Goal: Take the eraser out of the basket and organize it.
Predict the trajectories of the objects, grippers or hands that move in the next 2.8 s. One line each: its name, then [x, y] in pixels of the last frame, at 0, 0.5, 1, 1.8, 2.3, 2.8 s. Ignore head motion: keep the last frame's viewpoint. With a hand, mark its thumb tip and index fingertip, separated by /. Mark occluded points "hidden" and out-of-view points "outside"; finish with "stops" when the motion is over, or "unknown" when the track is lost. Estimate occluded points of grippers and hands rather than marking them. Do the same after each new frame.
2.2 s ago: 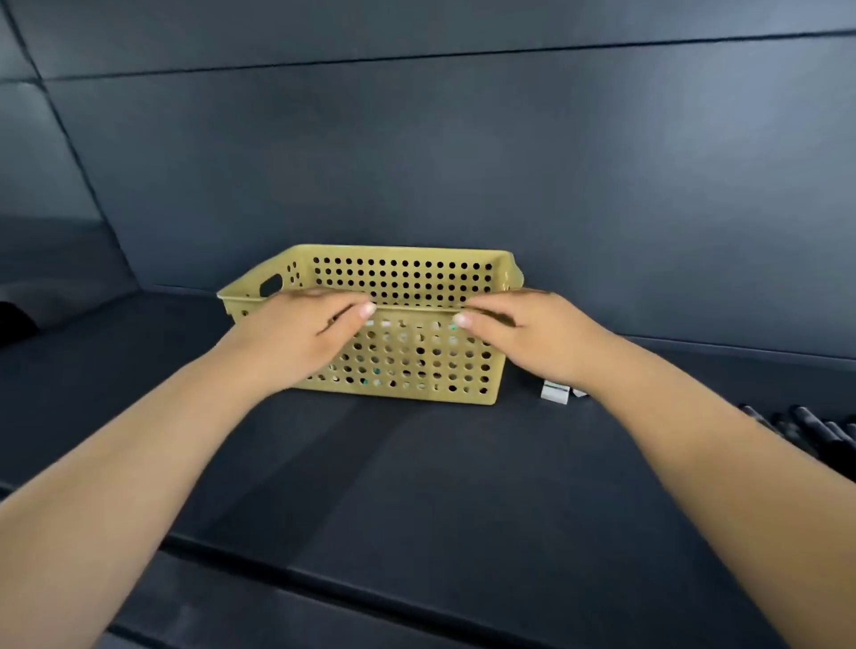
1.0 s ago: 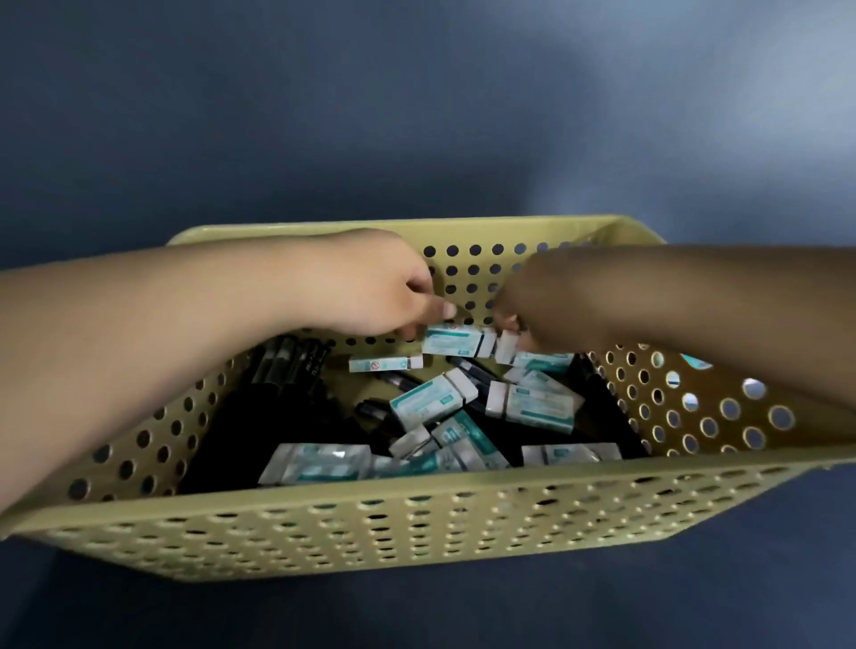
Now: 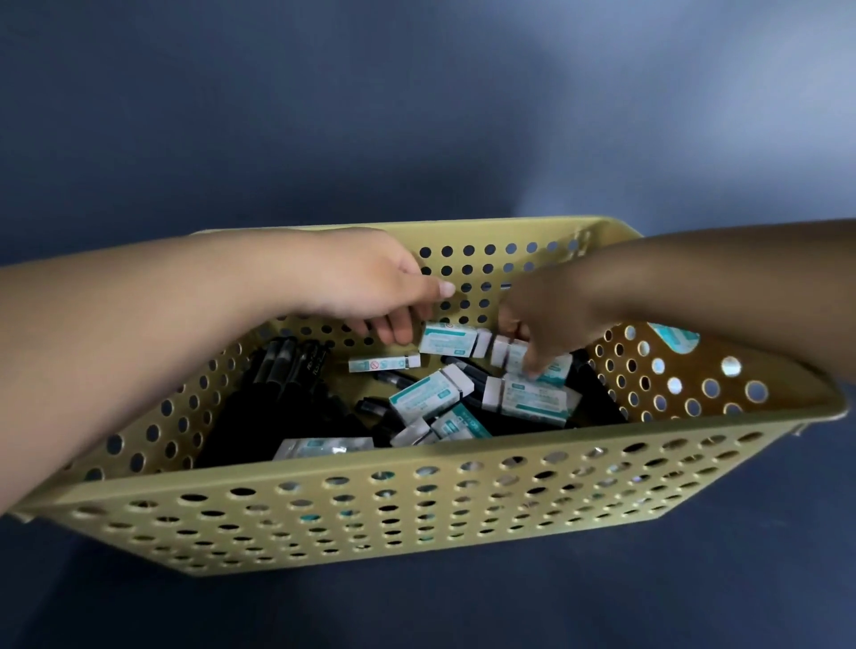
white and teal erasers: [531, 360] [458, 262] [441, 269] [426, 283] [410, 212] [442, 233]
pair of white and teal erasers: [532, 400] [532, 400] [532, 400] [525, 380] [493, 259] [476, 230]
left hand: [456, 282]/[434, 323] [475, 185]/[482, 277] [484, 199]/[477, 305] [484, 253]/[458, 298] [459, 188]/[451, 243] [494, 212]/[500, 223]
right hand: [505, 372]/[503, 347] [457, 285]/[445, 268] [467, 285]/[445, 240] [509, 411]/[541, 388] [487, 296]/[487, 281] [454, 270]/[439, 261]

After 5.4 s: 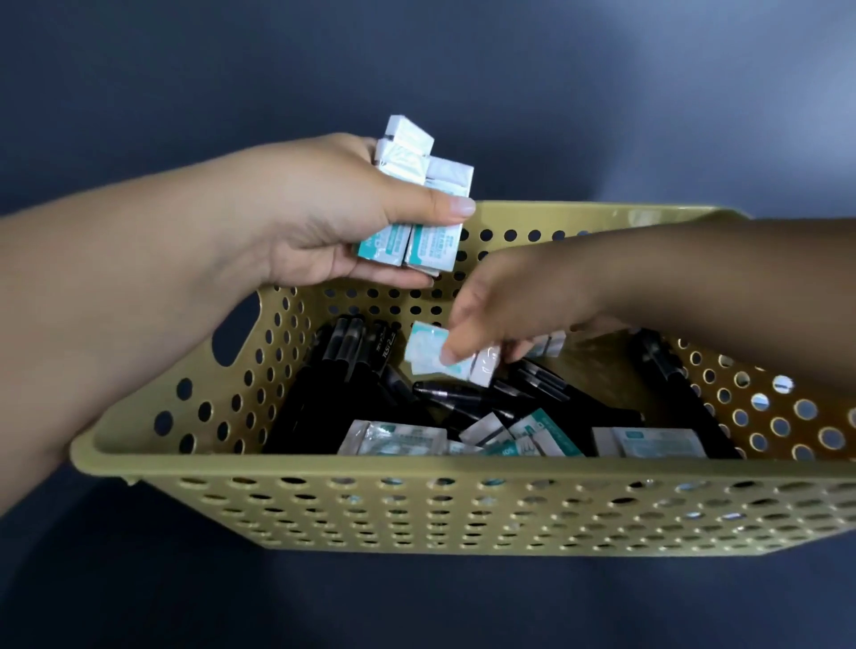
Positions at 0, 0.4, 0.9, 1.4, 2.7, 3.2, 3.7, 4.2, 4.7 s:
white and teal erasers: [415, 201] [415, 199] [416, 204] [418, 209] outside outside [854, 315] outside [753, 273]
pair of white and teal erasers: [440, 218] [440, 208] [441, 217] [441, 220] outside outside outside outside outside
small bunch of white and teal erasers: [451, 353] [526, 328] [518, 339] [514, 352] outside outside outside outside outside
left hand: [483, 217]/[453, 210] [465, 212]/[466, 195] [497, 224]/[453, 211] [500, 235]/[442, 217] outside outside outside outside [793, 273]/[755, 273]
right hand: [437, 355]/[451, 362] [509, 330]/[543, 334] [497, 347]/[499, 334] [502, 362]/[517, 342] outside outside outside outside outside/[833, 292]

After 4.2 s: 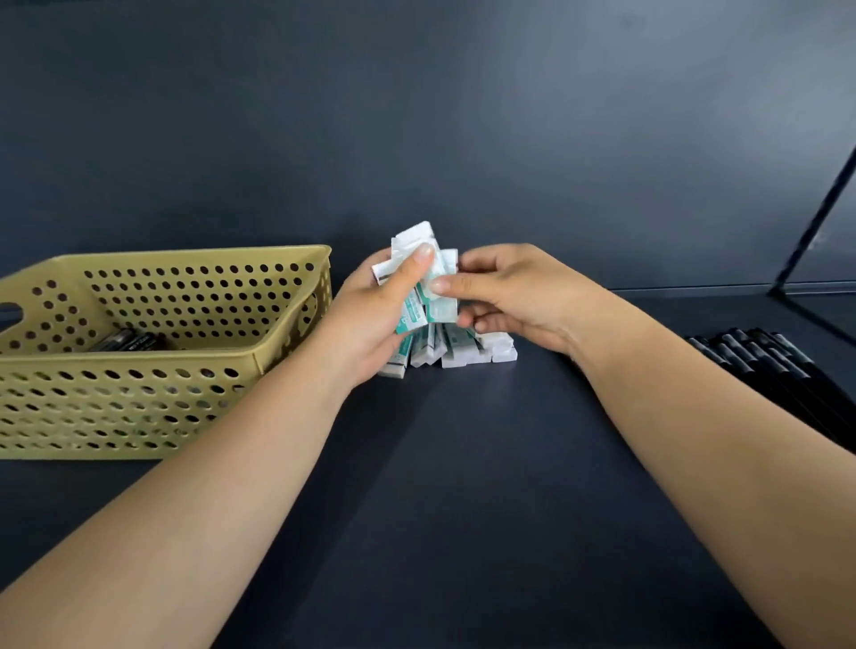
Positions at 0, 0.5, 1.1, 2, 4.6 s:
white and teal erasers: [417, 277] [363, 287] [398, 348] [414, 352] hidden
pair of white and teal erasers: [440, 286] [430, 304] [473, 311] [471, 338] hidden
left hand: [432, 246]/[442, 257] [390, 286]/[369, 287] [405, 301]/[406, 307] [450, 412]/[414, 307] [69, 306]/[79, 348]
right hand: [424, 287]/[427, 287] [438, 308]/[418, 297] [444, 324]/[426, 308] [469, 330]/[471, 311] [134, 384]/[139, 387]

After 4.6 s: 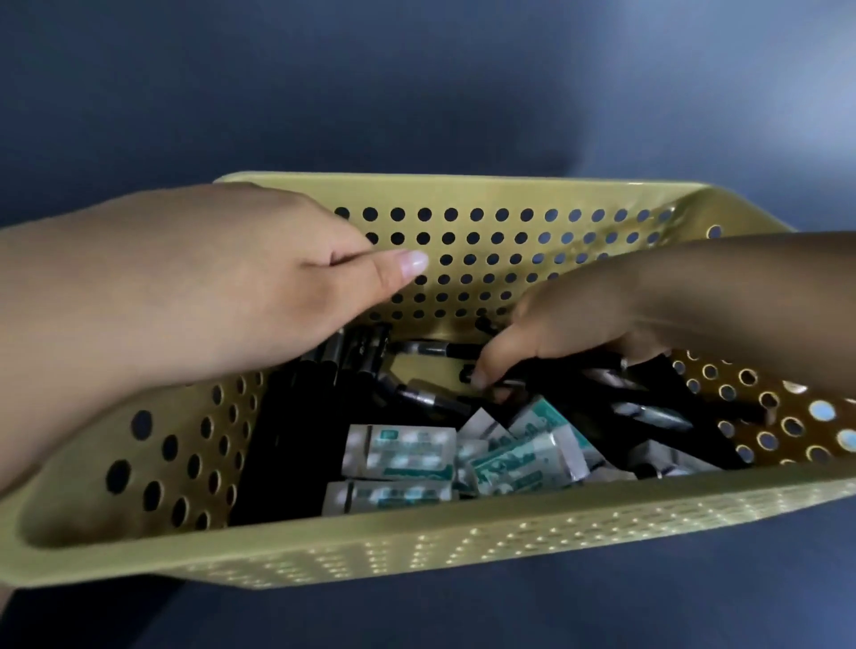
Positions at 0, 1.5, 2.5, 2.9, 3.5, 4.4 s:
bunch of black pens: [562, 375] outside outside outside outside [260, 22]
bunch of black pens: [310, 415] [310, 415] [310, 415] [310, 415] [310, 415] [316, 386]
left hand: [425, 267]/[351, 326] outside/[417, 99] outside/[395, 56] [359, 76]/[347, 109] [328, 54]/[302, 97] [355, 59]/[309, 127]

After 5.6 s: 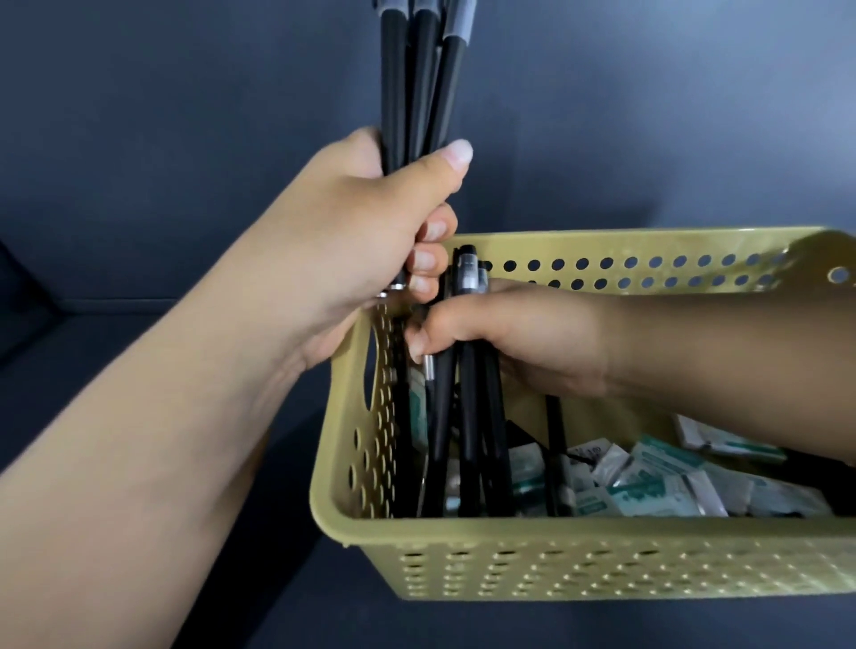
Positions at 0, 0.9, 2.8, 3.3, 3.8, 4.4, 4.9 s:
bunch of black pens: [415, 120] hidden hidden hidden hidden outside outside
bunch of black pens: [465, 388] hidden hidden hidden hidden outside outside
left hand: [465, 139]/[443, 173] [508, 143]/[526, 147] unknown
right hand: [401, 354]/[405, 359] outside outside outside outside outside outside

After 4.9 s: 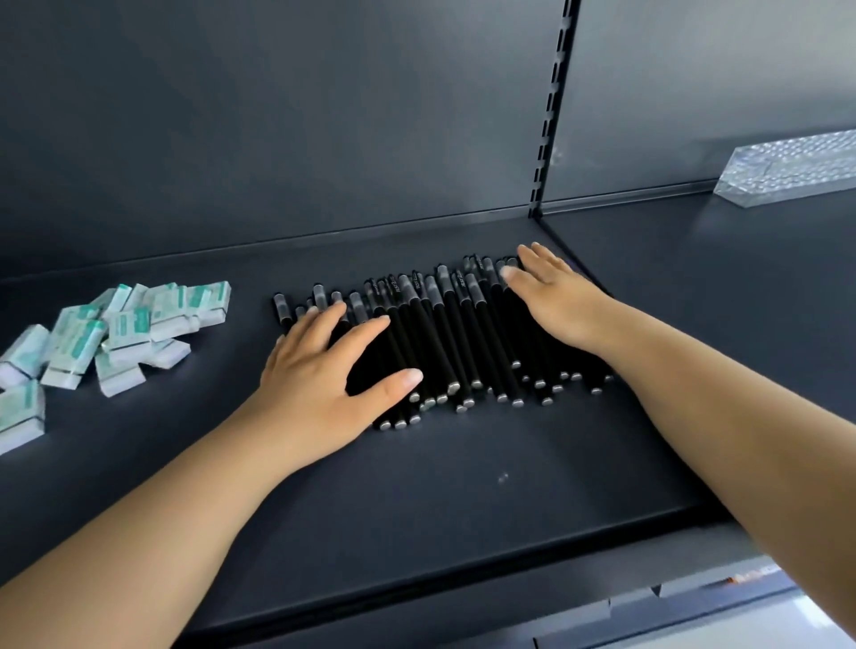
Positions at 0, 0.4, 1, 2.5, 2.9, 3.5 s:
left hand: [416, 373]/[391, 301] [394, 330]/[374, 292] outside outside outside outside
right hand: [504, 261]/[514, 235] [509, 252]/[526, 225] outside outside outside outside

